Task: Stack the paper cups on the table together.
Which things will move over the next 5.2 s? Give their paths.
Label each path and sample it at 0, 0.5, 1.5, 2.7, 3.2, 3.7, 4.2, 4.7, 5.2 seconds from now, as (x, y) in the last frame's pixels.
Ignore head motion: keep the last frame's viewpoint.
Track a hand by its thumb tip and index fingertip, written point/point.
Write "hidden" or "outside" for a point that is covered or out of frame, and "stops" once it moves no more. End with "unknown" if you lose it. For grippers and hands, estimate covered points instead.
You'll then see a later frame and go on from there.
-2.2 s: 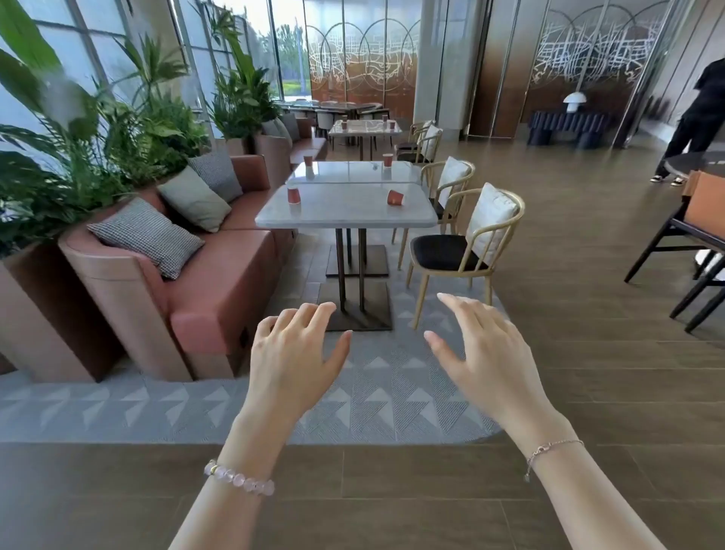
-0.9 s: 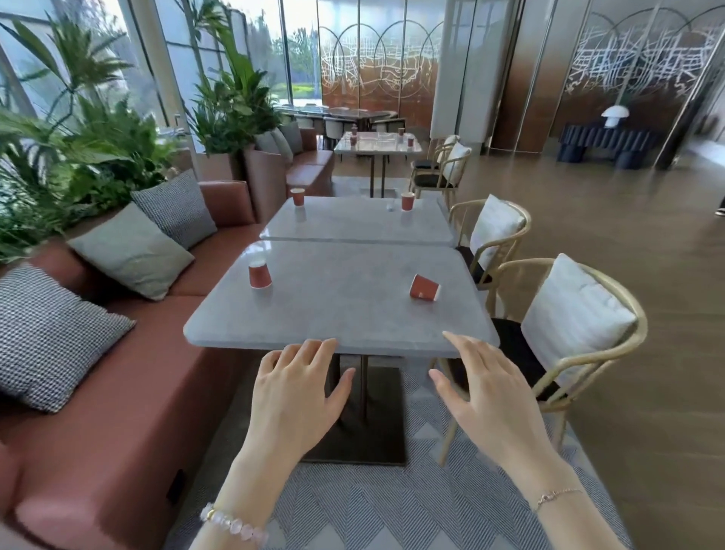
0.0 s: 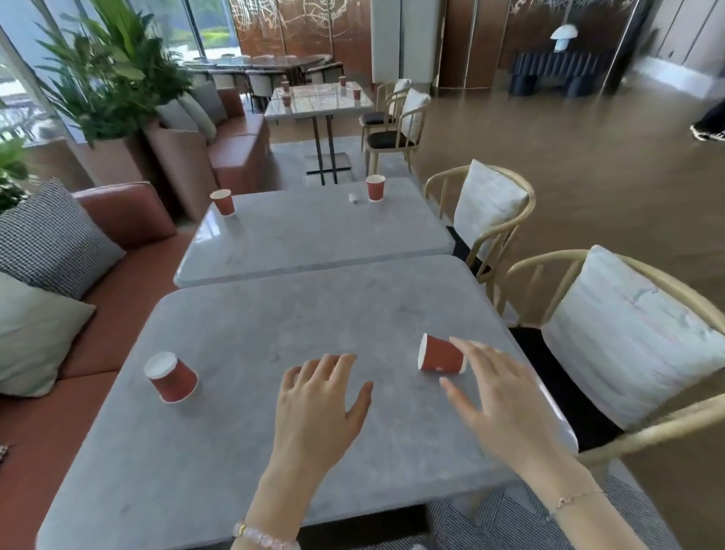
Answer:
red paper cup: (441, 355) (441, 355) (434, 355) (398, 302) (330, 306) (241, 332) (200, 343) (208, 338) (222, 335)
left hand: (366, 388)/(351, 364) (391, 348)/(378, 330) (384, 341)/(370, 336) (349, 327)/(334, 318) (278, 350)/(261, 347) (183, 390)/(166, 377) (145, 390)/(140, 379) (160, 375)/(143, 348) (163, 379)/(183, 347)
right hand: (442, 382)/(452, 342) (447, 336)/(452, 308) (434, 366)/(436, 330) (394, 326)/(405, 290) (330, 335)/(336, 296) (237, 360)/(245, 321) (193, 372)/(202, 332) (198, 363)/(211, 327) (212, 359)/(225, 324)

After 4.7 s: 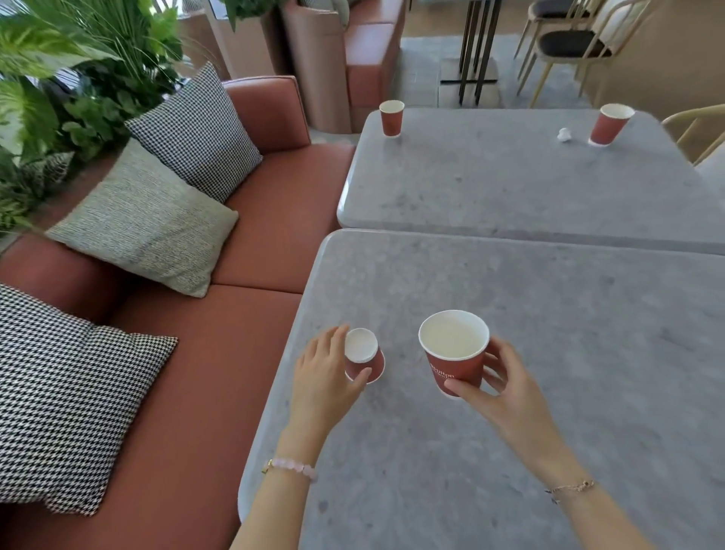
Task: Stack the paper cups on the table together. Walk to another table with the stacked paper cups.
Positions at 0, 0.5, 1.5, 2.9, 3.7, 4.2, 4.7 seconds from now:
red paper cup: (454, 352) (469, 348) (532, 368) (605, 439) (627, 500) outside hidden
red paper cup: (364, 355) (372, 362) (438, 326) (657, 362) (661, 465) outside hidden
left hand: (368, 366)/(347, 323) (356, 359)/(379, 324) (445, 346)/(412, 330) (687, 431)/(625, 340) (654, 508)/(629, 406) outside unknown
right hand: (445, 388)/(465, 340) (459, 383)/(480, 337) (517, 403)/(544, 354) (582, 462)/(618, 412) (592, 497)/(660, 469) outside unknown

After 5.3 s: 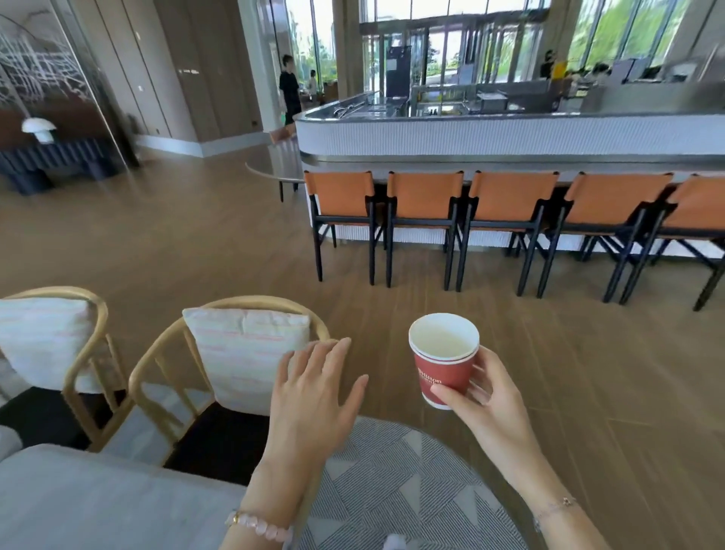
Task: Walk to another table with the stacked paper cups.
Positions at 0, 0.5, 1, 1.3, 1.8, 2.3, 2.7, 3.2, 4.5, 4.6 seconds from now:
red paper cup: (444, 376) (423, 255) (401, 204) (375, 181) (307, 176) (218, 167) (155, 171) (85, 177) outside outside
red paper cup: (444, 344) (424, 238) (400, 192) (372, 171) (302, 169) (212, 160) (148, 165) (75, 171) outside outside
left hand: (361, 374)/(344, 348) (368, 245)/(357, 236) (357, 203)/(345, 200) (341, 187)/(329, 184) (280, 179)/(268, 182) (196, 173)/(181, 172) (133, 179)/(116, 176) (62, 185)/(42, 184) outside outside
right hand: (433, 395)/(453, 347) (415, 264)/(430, 238) (396, 209)/(404, 194) (371, 187)/(375, 173) (306, 181)/(305, 170) (218, 171)/(214, 162) (156, 174)/(150, 167) (87, 180)/(78, 173) outside outside

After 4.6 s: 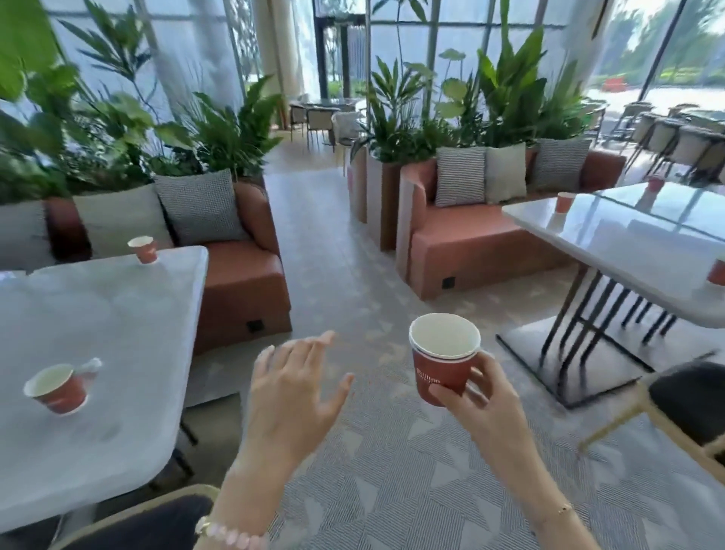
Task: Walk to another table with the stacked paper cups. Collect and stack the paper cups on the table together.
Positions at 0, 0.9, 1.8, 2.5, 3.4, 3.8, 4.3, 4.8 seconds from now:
red paper cup: (443, 375) (310, 223) (201, 219) (84, 271) (64, 291) (60, 298) (65, 302) (73, 305)
red paper cup: (444, 344) (307, 209) (189, 210) (64, 265) (39, 289) (35, 295) (41, 299) (50, 303)
red paper cup: (57, 389) (57, 389) (57, 389) (57, 389) (57, 389) (57, 389) (52, 391) outside
left hand: (348, 373)/(330, 340) (262, 229)/(247, 221) (174, 237)/(151, 236) (62, 282)/(28, 299) (64, 333)/(25, 346) (87, 369)/(31, 412) (75, 374)/(17, 409) (23, 300)/outside
right hand: (429, 395)/(449, 352) (305, 233)/(310, 212) (203, 226)/(192, 210) (93, 277)/(70, 266) (76, 298)/(47, 285) (72, 304)/(44, 292) (75, 307)/(50, 297) (84, 308)/(56, 300)

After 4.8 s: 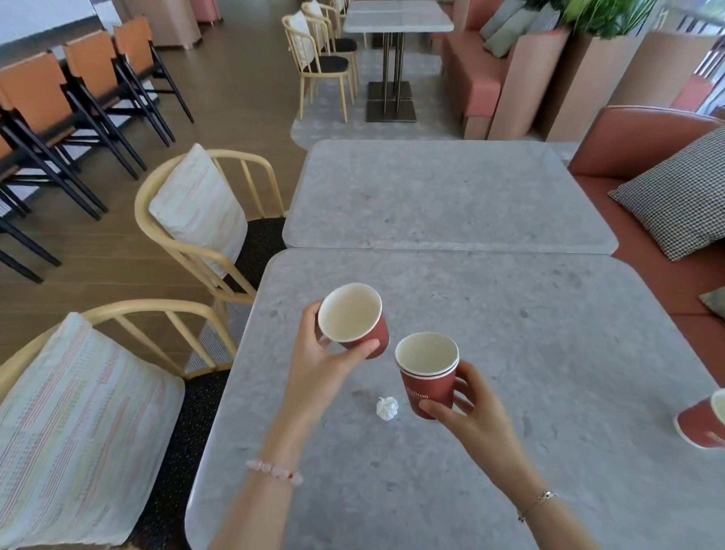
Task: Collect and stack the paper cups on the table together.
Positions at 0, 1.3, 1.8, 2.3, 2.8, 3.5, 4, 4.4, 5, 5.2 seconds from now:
red paper cup: (428, 390) (462, 387) (482, 381) (502, 388) (656, 438) outside outside outside outside outside
red paper cup: (427, 359) (461, 367) (482, 361) (505, 369) (666, 418) outside outside outside outside outside
red paper cup: (353, 320) (459, 344) (482, 338) (507, 345) (674, 393) outside outside outside outside outside
red paper cup: (703, 421) (703, 421) (703, 421) (703, 421) (703, 421) (703, 421) (703, 421) (711, 418) outside outside
left hand: (379, 347)/(344, 301) (428, 356)/(416, 322) (397, 379)/(378, 341) (394, 396)/(380, 355) (554, 402)/(533, 361) outside outside/(695, 401) outside/(702, 396) outside outside
right hand: (421, 408)/(436, 364) (452, 403)/(469, 353) (469, 398)/(490, 352) (487, 403)/(514, 361) (632, 442)/(683, 407) outside outside outside outside outside

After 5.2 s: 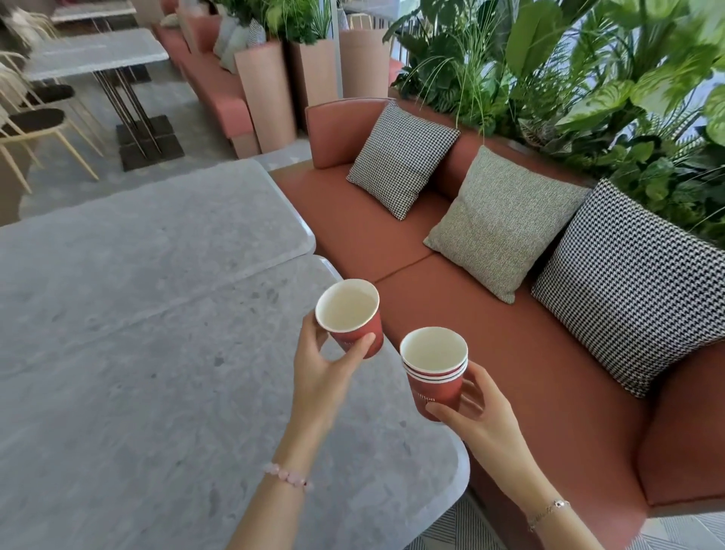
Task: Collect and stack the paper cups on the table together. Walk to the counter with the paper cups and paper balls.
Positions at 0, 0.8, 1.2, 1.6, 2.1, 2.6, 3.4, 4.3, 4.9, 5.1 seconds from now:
red paper cup: (435, 394) (425, 404) (430, 405) (419, 411) (335, 456) (153, 527) outside outside outside outside
red paper cup: (434, 375) (426, 385) (427, 385) (417, 389) (328, 432) (143, 502) outside outside outside outside
red paper cup: (434, 354) (438, 374) (426, 377) (416, 382) (326, 424) (140, 493) outside outside outside outside
red paper cup: (350, 316) (414, 342) (423, 350) (412, 352) (319, 389) (137, 452) outside outside outside outside
left hand: (374, 338)/(343, 305) (441, 384)/(401, 327) (389, 368)/(374, 324) (333, 388)/(304, 349) (223, 488)/(185, 449) outside outside outside outside outside
right hand: (425, 412)/(443, 365) (411, 419)/(426, 362) (419, 425)/(435, 367) (406, 435)/(422, 371) (327, 483)/(333, 413) outside/(149, 483) outside outside outside outside

